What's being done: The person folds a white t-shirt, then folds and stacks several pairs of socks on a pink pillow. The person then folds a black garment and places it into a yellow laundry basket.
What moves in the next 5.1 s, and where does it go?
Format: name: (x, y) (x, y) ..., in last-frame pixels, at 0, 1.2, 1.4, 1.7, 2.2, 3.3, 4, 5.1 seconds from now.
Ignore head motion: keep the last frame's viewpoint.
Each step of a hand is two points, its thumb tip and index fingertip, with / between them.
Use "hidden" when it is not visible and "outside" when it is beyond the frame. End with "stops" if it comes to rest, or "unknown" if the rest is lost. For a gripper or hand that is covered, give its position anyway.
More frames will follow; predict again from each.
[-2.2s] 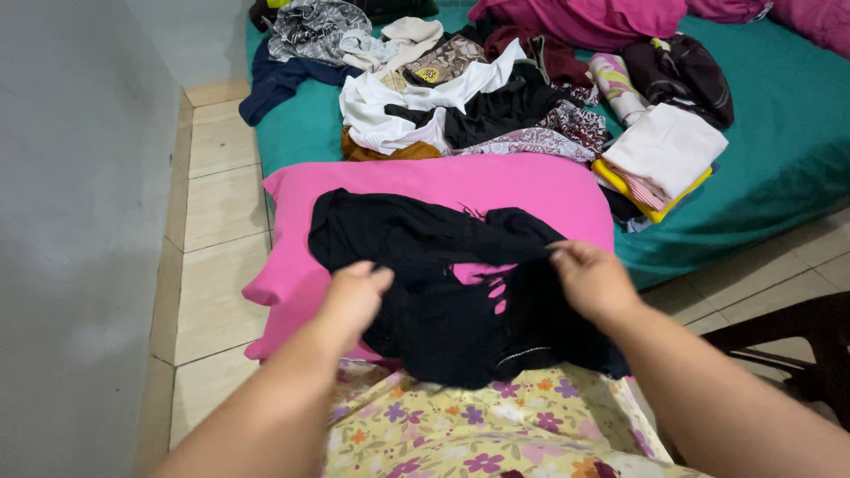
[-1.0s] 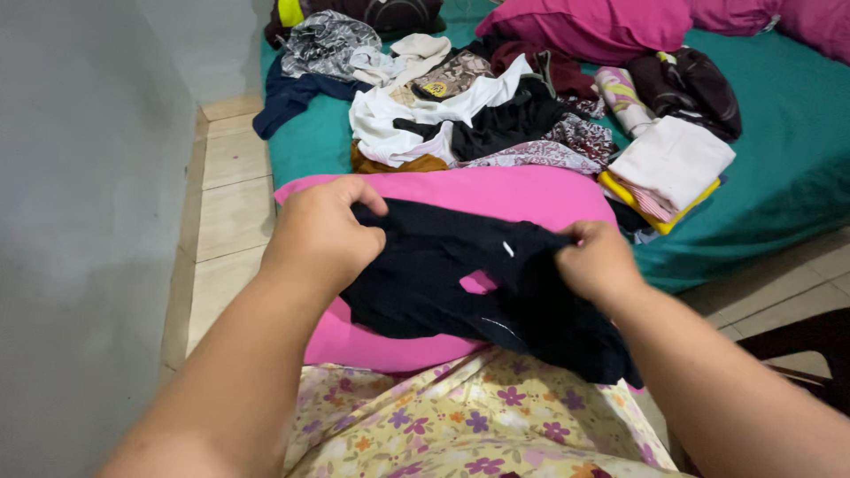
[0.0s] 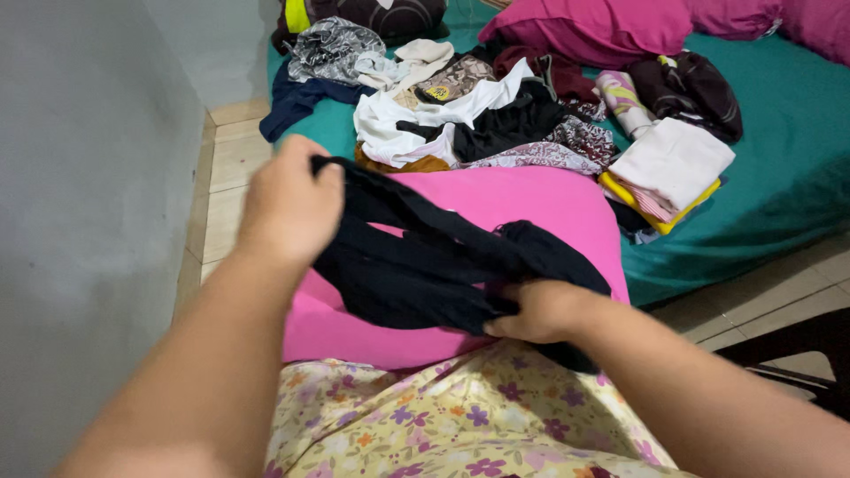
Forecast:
black shorts: (438, 266) (524, 174) (509, 194) (485, 71) (482, 229) (479, 232) (485, 248) (493, 218)
left hand: (334, 167)/(321, 158) (183, 64)/(175, 41) (228, 64)/(236, 66) outside (316, 296)/(327, 289) (345, 292)/(342, 273) (357, 342)/(356, 301) (329, 259)/(333, 234)
right hand: (492, 325)/(509, 294) (764, 75)/(781, 59) (698, 118)/(712, 99) (716, 44)/(745, 18) (634, 339)/(649, 306) (590, 287)/(592, 296) (637, 333)/(640, 302) (765, 232)/(764, 223)

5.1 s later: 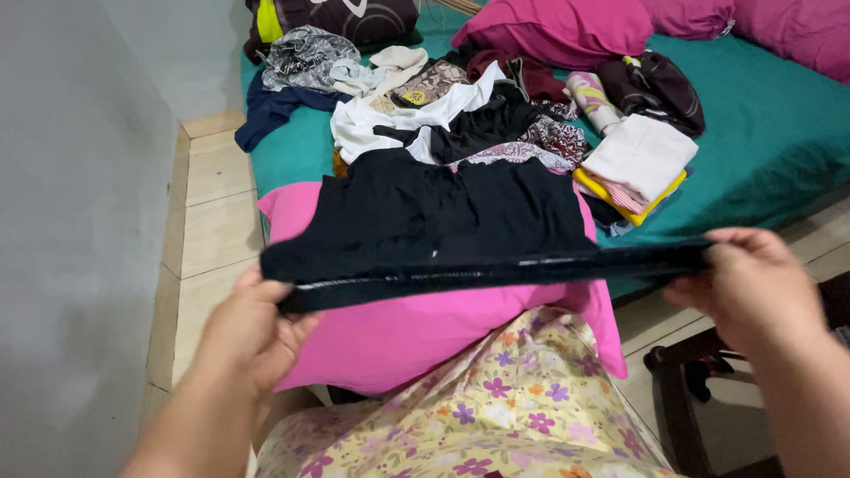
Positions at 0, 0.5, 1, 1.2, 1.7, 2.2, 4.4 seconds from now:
black shorts: (452, 232) (473, 190) (445, 25) (425, 184) (420, 249) (361, 224) (389, 66)
left hand: (284, 278)/(289, 252) (221, 163)/(265, 175) outside (251, 262)/(219, 223) (295, 340)/(305, 317) (310, 290)/(342, 284) (198, 87)/(228, 70)
right hand: (713, 243)/(713, 234) (736, 106)/(711, 129) (708, 60)/(701, 69) (653, 197)/(648, 201) (604, 263)/(604, 265) (331, 309)/(303, 288) (534, 130)/(553, 90)

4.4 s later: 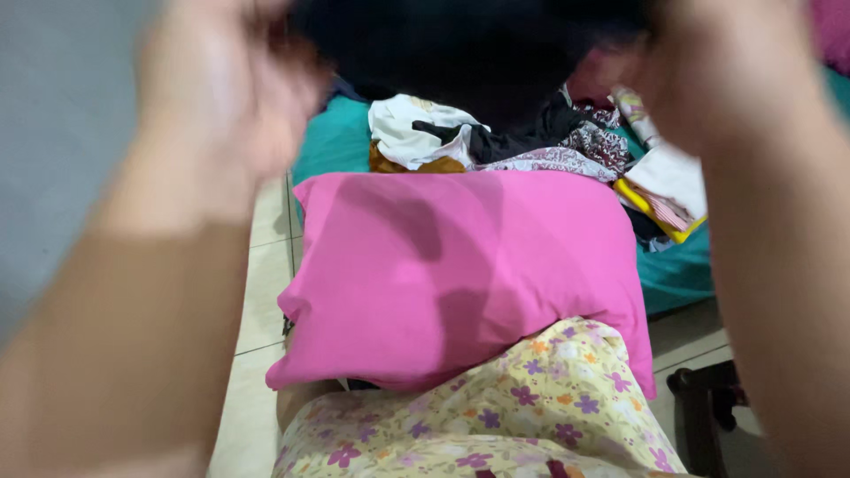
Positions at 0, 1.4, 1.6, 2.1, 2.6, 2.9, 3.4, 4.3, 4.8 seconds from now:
black shorts: (465, 46) (432, 227) (424, 234) (405, 232) (388, 237) (371, 239) (298, 241) (451, 206) (540, 236)
left hand: (278, 52)/(307, 37) (414, 254)/(391, 225) (386, 254)/(337, 232) (375, 242)/(389, 246) (388, 261)/(381, 244) (354, 267)/(363, 253) (281, 257)/(289, 246) (404, 217)/(409, 205) (476, 141)/(476, 146)
right hand: (599, 127)/(625, 86) (440, 243)/(451, 209) (472, 228)/(509, 201) (431, 208)/(430, 188) (414, 241)/(418, 208) (536, 207)/(569, 196) (368, 244)/(377, 225) (483, 156)/(448, 170) (604, 176)/(548, 190)

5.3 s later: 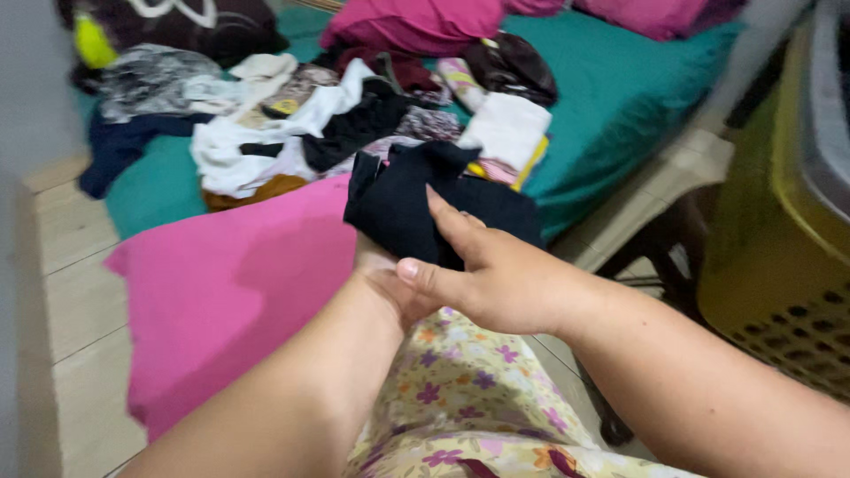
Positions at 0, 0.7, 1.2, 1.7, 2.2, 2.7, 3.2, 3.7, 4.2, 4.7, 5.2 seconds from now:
black shorts: (432, 206) (600, 227) (573, 224) (552, 217) (540, 197) (549, 160) (549, 102) (675, 53) (836, 25) outside (768, 140)
dark brown plastic stool: (664, 266) (664, 266) (633, 324) (616, 340) (618, 351) (642, 337) stops
yellow laundry basket with gray rim: (790, 226) (790, 226) (765, 248) (750, 260) (804, 272) outside outside outside outside stops
left hand: (420, 167)/(471, 169) (573, 192)/(620, 199) (545, 190)/(587, 196) (518, 188)/(562, 191) (496, 162)/(551, 159) (485, 125)/(573, 119) (489, 63)/(580, 48) (602, 15)/(712, 4) outside outside/(847, 33) (783, 137)/(731, 148)
right hand: (410, 259)/(435, 191) (727, 356)/(695, 359) (728, 333)/(706, 330) (682, 342)/(680, 340) (670, 374)/(677, 360) (673, 313)/(681, 298) (764, 184)/(783, 167) (819, 219)/outside outside outside (717, 202)/(715, 157)

